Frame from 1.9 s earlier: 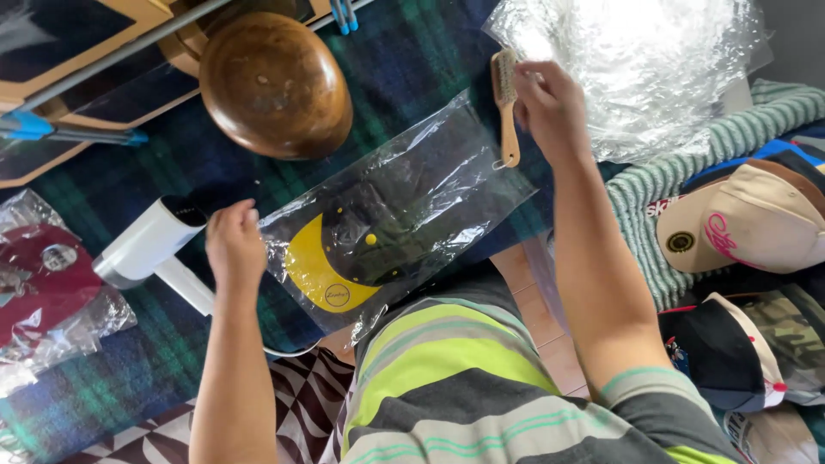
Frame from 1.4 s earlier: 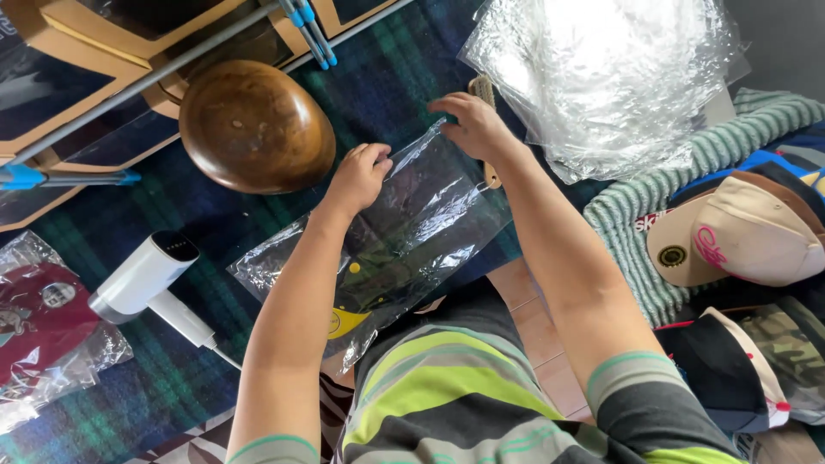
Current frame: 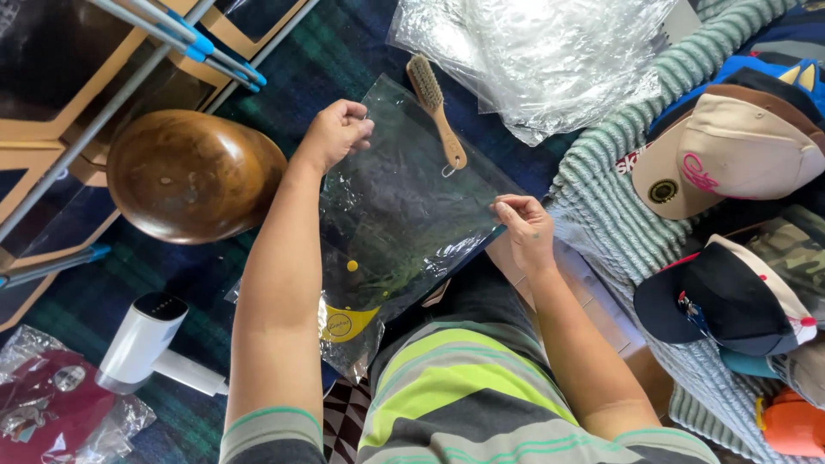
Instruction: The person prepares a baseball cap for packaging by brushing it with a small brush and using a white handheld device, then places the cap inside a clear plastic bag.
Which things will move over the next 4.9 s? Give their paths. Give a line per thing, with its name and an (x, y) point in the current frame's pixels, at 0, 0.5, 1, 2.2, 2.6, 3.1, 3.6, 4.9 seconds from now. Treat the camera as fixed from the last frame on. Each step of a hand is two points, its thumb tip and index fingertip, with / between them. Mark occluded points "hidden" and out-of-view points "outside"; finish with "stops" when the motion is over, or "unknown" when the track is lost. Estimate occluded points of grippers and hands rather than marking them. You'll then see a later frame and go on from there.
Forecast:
black and yellow cap in clear plastic bag: (361, 267) (366, 262) (366, 260) (369, 253) (372, 243) (379, 239) (378, 251) (404, 230)
left hand: (370, 124)/(365, 114) (391, 93)/(399, 87) (373, 96)/(387, 97) (378, 96)/(367, 86) (362, 89)/(353, 80) (353, 81)/(354, 83) (345, 188)/(338, 187) (326, 209)/(312, 196)
right hand: (499, 205)/(501, 201) (512, 204)/(523, 195) (519, 210)/(512, 204) (501, 188)/(495, 182) (492, 155)/(489, 150) (505, 138)/(509, 140) (455, 220)/(448, 213) (462, 172)/(474, 138)

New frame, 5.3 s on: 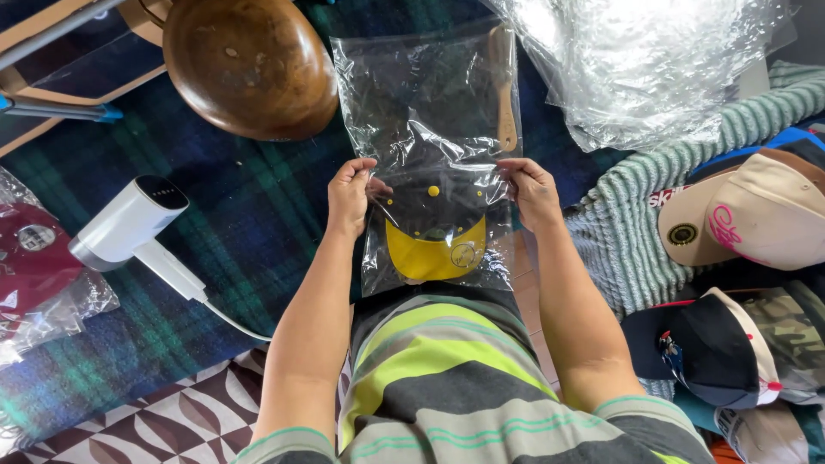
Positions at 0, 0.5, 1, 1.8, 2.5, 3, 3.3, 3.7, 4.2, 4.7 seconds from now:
black and yellow cap in clear plastic bag: (434, 210) (433, 237) (442, 253) (413, 184) (416, 195) (413, 198) (417, 198) (412, 202) (395, 208) (423, 203)
left hand: (363, 171)/(371, 162) (382, 233)/(379, 212) (364, 231)/(364, 222) (340, 167)/(320, 139) (351, 230)/(345, 233) (348, 246)/(346, 247) (344, 251)/(345, 252) (343, 252)/(347, 252) (344, 257)/(349, 259) (438, 154)/(432, 141)
right hand: (510, 172)/(502, 161) (493, 220)/(487, 200) (534, 217)/(523, 203) (480, 149)/(480, 117) (493, 208)/(501, 192) (492, 136)/(489, 125) (500, 128)/(499, 117) (377, 140)/(378, 131) (324, 140)/(335, 142) (502, 178)/(505, 180)

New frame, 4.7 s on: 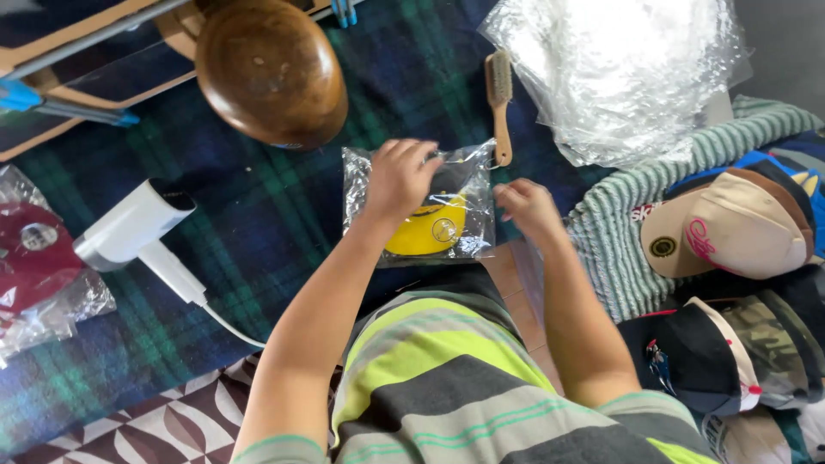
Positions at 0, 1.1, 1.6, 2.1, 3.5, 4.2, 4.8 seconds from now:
black and yellow cap in clear plastic bag: (425, 206) (415, 204) (406, 204) (408, 207) (394, 223) (202, 380) (113, 333)
white handheld steamer: (137, 228) (137, 228) (137, 228) (137, 228) (137, 228) (164, 216) (212, 207)
left hand: (441, 161)/(435, 149) (345, 166)/(341, 173) (384, 217)/(345, 195) (390, 227)/(345, 206) (337, 222)/(332, 223) (169, 444)/(158, 432) (79, 385)/(80, 381)
right hand: (499, 187)/(501, 190) (470, 150)/(473, 152) (441, 205)/(455, 173) (434, 214)/(455, 177) (428, 178)/(426, 165) (157, 280)/(177, 240) (139, 276)/(157, 249)

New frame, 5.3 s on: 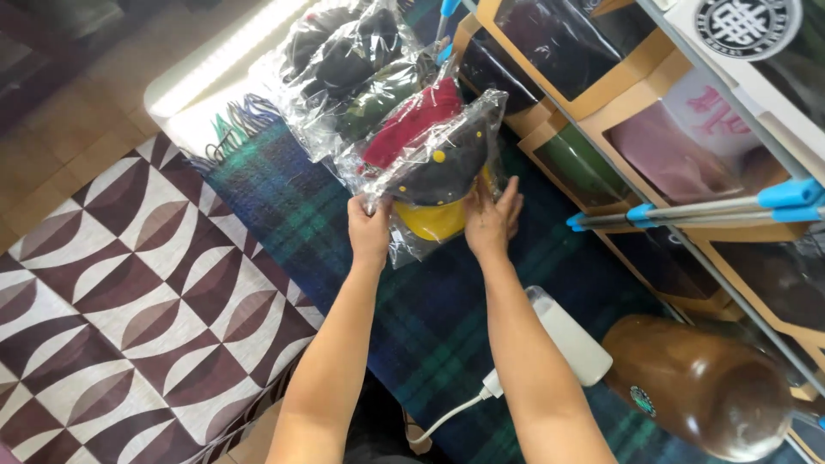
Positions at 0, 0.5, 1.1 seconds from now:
black and yellow cap in clear plastic bag: (436, 180) (442, 163) (435, 143)
left hand: (388, 194)/(371, 194) (333, 43)/(293, 19) (341, 38)/(301, 15)
right hand: (469, 193)/(480, 175) (427, 187)/(477, 158) (423, 166)/(467, 137)

